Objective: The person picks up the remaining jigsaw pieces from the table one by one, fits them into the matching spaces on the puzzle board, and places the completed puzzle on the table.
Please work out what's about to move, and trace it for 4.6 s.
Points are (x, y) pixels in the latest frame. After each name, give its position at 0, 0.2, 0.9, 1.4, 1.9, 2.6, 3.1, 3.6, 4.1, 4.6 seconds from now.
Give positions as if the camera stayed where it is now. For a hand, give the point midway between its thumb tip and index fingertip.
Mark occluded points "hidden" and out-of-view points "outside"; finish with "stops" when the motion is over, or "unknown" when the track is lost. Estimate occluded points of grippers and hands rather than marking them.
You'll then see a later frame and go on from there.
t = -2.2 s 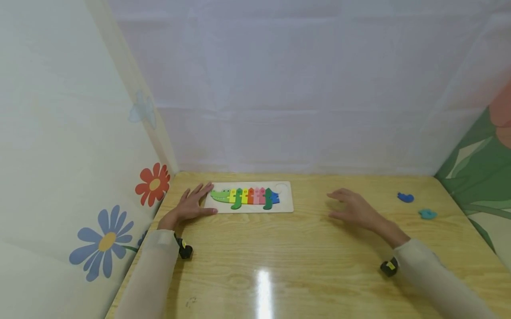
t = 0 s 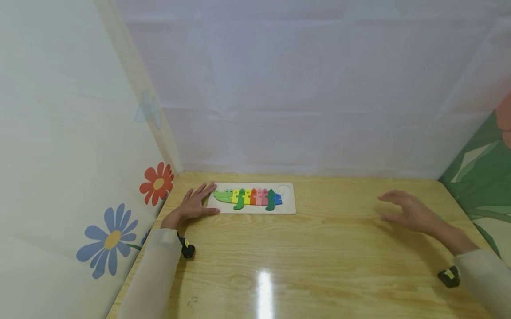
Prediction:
right hand: (371, 210) (376, 210) (391, 211) (401, 213) (409, 216) (419, 220) (420, 220) (418, 220) (415, 221) (412, 221)

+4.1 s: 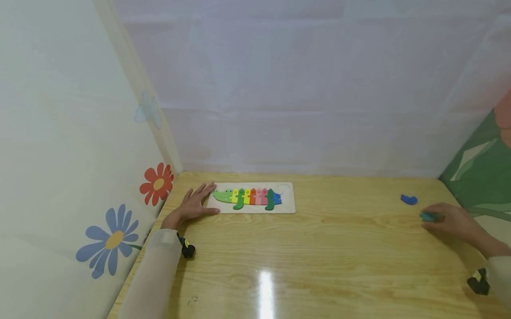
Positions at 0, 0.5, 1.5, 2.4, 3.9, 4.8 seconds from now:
teal jigsaw piece: (429, 217) (425, 218) (420, 218) (409, 214) (378, 204) (363, 200)
right hand: (414, 220) (411, 220) (407, 219) (398, 217) (367, 206) (353, 202)

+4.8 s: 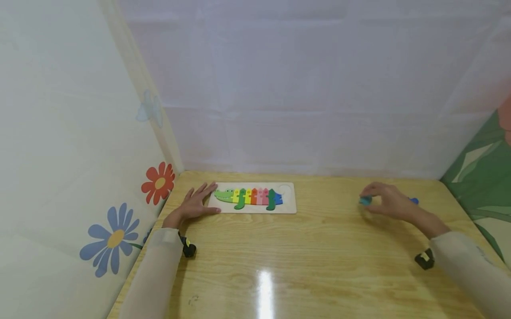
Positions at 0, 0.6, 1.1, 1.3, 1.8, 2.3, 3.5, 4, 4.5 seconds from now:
teal jigsaw piece: (365, 201) (356, 199) (347, 196) (343, 195) (335, 193) (325, 192) (305, 190) (298, 192) (293, 194)
right hand: (354, 203) (344, 202) (335, 198) (332, 198) (323, 195) (314, 193) (294, 193) (286, 194) (282, 195)

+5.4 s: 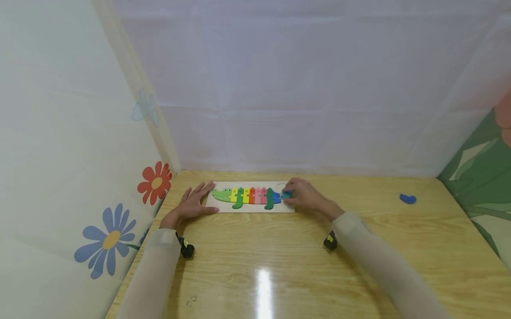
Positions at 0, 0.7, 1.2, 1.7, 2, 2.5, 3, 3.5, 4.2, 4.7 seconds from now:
right hand: (275, 197) (272, 197) (272, 198) (272, 197) (273, 196) (277, 195) (284, 193) (294, 195) (308, 196) (317, 197)

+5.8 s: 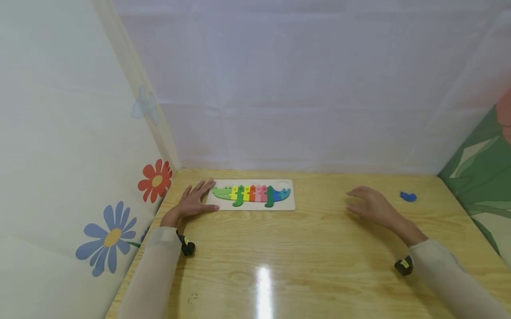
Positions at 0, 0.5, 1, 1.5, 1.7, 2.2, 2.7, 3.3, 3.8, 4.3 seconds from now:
right hand: (339, 201) (349, 200) (362, 199) (373, 199) (378, 199) (387, 199) (393, 199) stops

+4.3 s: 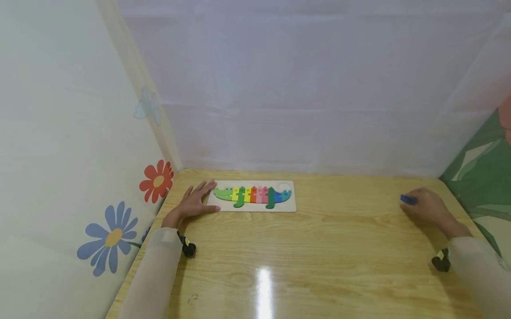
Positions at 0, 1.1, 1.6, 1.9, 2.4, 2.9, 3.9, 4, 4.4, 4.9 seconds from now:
dark blue jigsaw piece: (409, 199) (400, 202) (398, 203) (396, 202) (391, 202) (386, 202) (365, 198) (365, 197) (358, 197) (350, 195)
right hand: (396, 201) (388, 203) (384, 205) (382, 204) (378, 204) (373, 203) (354, 199) (354, 198) (346, 197) (339, 195)

